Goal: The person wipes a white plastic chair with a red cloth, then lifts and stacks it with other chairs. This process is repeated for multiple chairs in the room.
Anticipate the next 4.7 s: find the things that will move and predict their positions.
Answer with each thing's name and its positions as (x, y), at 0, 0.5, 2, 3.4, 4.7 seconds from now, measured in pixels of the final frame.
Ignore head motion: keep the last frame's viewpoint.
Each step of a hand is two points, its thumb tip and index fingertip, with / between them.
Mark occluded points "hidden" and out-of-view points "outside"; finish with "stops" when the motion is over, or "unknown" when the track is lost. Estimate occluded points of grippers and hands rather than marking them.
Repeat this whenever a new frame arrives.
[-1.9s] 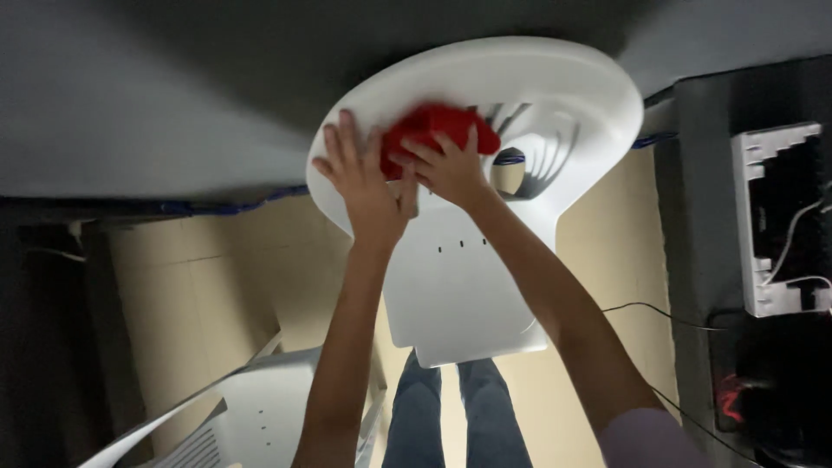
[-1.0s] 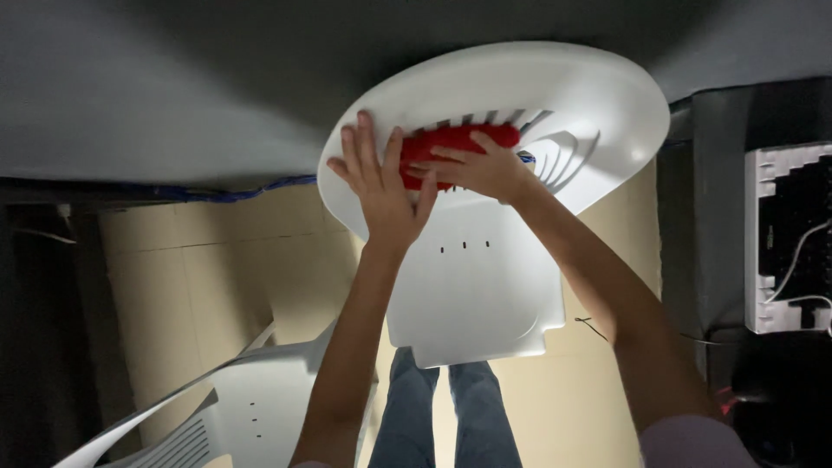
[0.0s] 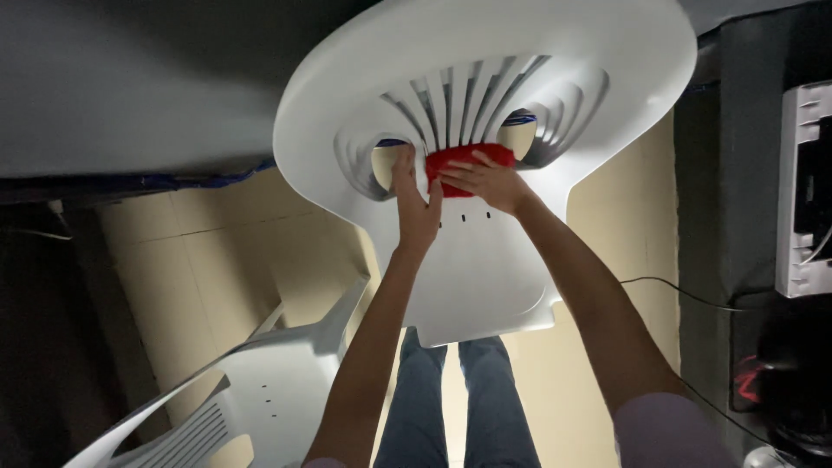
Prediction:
red cloth: (468, 166) (446, 108) (720, 269) (792, 294) (792, 294)
white plastic chair: (463, 202) (463, 202) (463, 202) (479, 169) (473, 181)
left hand: (435, 182)/(406, 146) (384, 177)/(384, 146) (660, 256)/(656, 249) (422, 260)/(400, 255) (426, 257)/(394, 256)
right hand: (482, 186)/(447, 178) (438, 143)/(403, 137) (693, 285)/(727, 252) (546, 224)/(569, 211) (539, 229)/(557, 232)

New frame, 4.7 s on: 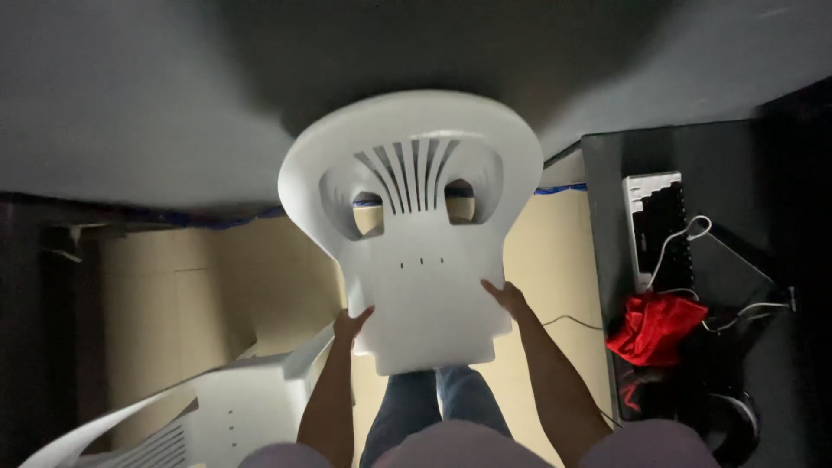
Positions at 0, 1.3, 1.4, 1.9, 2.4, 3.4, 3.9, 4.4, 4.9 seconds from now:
white plastic chair: (419, 231) (231, 364) (188, 404) outside outside outside outside outside outside
left hand: (377, 305)/(347, 306) outside outside outside outside outside outside outside outside/(428, 467)
right hand: (481, 280)/(498, 286) (409, 368)/(426, 352) (372, 387)/(392, 368) outside outside outside outside/(129, 466) outside outside/(498, 447)

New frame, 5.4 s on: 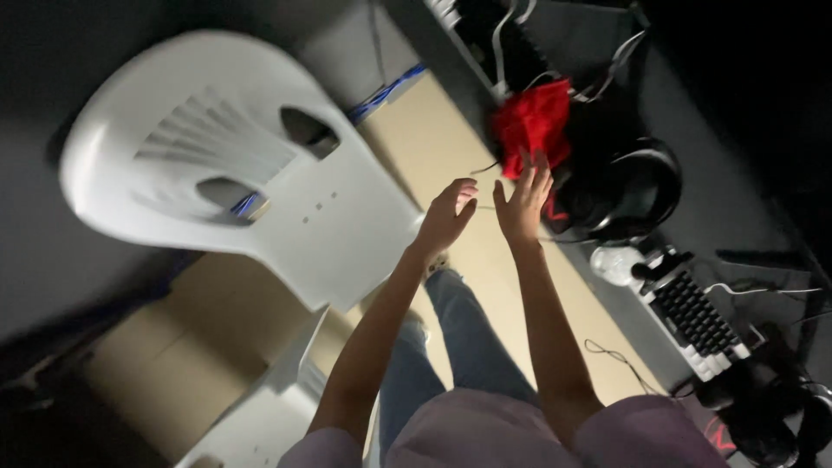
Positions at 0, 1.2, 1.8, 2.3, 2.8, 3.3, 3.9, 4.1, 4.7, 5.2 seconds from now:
red cloth: (533, 126) (367, 200) (375, 151) (345, 178) (319, 217) (314, 196) (372, 229) (363, 167) (416, 255) (389, 146)
left hand: (475, 202)/(474, 182) (346, 208)/(316, 200) (327, 245)/(287, 239) (301, 248)/(275, 251) (282, 271)/(281, 259) (289, 271)/(293, 259) (348, 264)/(323, 255) (352, 251)/(330, 241) (374, 253)/(352, 243) (406, 213)/(376, 196)
right hand: (495, 185)/(525, 154) (363, 187)/(367, 167) (335, 175)/(333, 138) (330, 204)/(309, 179) (299, 245)/(282, 219) (295, 224)/(274, 198) (377, 249)/(348, 234) (356, 200)/(331, 178) (413, 271)/(395, 259) (385, 170)/(366, 148)

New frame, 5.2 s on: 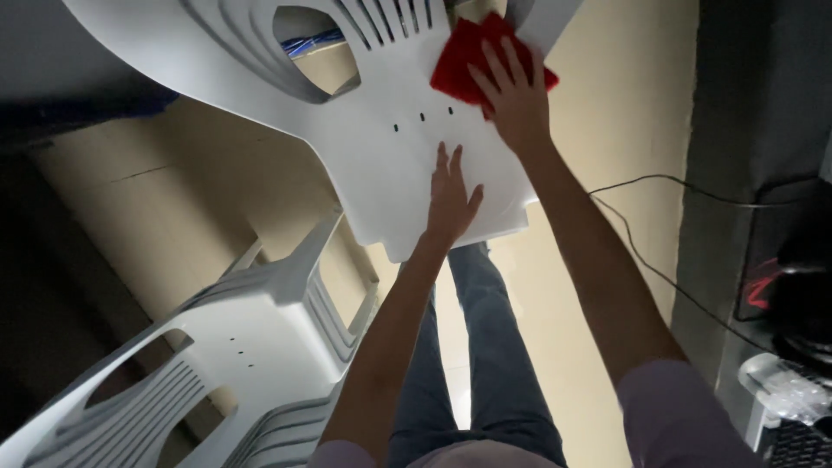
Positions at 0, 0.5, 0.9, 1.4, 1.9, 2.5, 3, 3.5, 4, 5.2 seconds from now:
red cloth: (491, 65) (489, 211) outside outside outside (301, 96) (331, 125) outside outside outside
left hand: (482, 186)/(456, 145) (466, 206)/(449, 174) (333, 128)/(278, 76) (177, 26)/outside (20, 77)/outside (240, 135)/(256, 108) (315, 144)/(289, 131) outside (490, 21)/outside (352, 68)/outside
right hand: (481, 110)/(475, 66) (478, 241)/(473, 213) (440, 57)/outside outside (190, 47)/outside (290, 142)/(306, 89) (344, 153)/(301, 122) outside (485, 15)/outside outside

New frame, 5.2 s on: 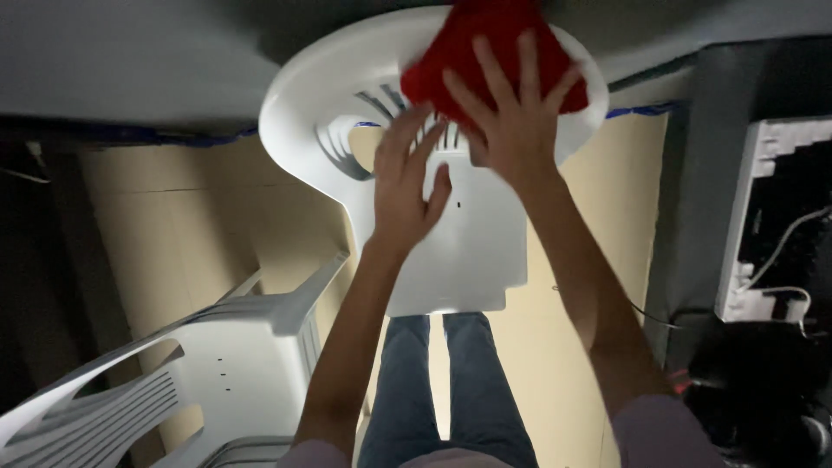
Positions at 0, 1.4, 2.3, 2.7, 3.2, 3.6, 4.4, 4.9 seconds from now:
red cloth: (494, 65) (420, 148) (437, 201) (416, 209) (437, 243) (489, 299) (687, 324) (757, 313)
left hand: (443, 171)/(441, 127) (391, 191)/(364, 158) (424, 237)/(409, 215) (419, 249)/(402, 228) (424, 246)/(444, 245) (485, 249)/(536, 267) (720, 286)/(729, 321) (707, 297)/(715, 281)
right hand: (460, 119)/(450, 74) (422, 166)/(398, 155) (433, 222)/(416, 197) (432, 220)/(442, 199) (443, 289)/(455, 259) (500, 386)/(496, 349) (766, 378)/(795, 382) (737, 327)/(806, 350)

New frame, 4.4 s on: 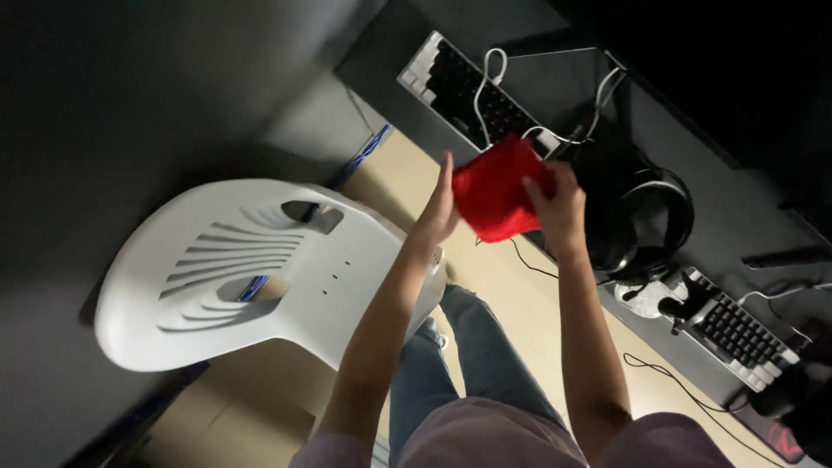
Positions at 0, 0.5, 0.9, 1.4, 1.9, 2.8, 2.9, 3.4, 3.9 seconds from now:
red cloth: (502, 189) (530, 136) (515, 165) stops
white plastic chair: (309, 266) (309, 266) (309, 266) (298, 268) (297, 268) (306, 267) (306, 267) (283, 265) (259, 279)
left hand: (445, 160)/(489, 169) (460, 170)/(459, 154) (368, 261)/(365, 251) (318, 354)/(298, 362) (308, 365)/(296, 370) (308, 360)/(301, 373) (306, 361)/(298, 373) (290, 371)/(282, 377) (270, 405)/(270, 409)
right hand: (524, 184)/(541, 168) (499, 166)/(527, 142) (376, 262)/(366, 234) (370, 272)/(377, 248) (359, 272)/(375, 269) (366, 266)/(388, 262) (367, 265)/(394, 269) (344, 268)/(374, 258) (335, 283)/(359, 258)

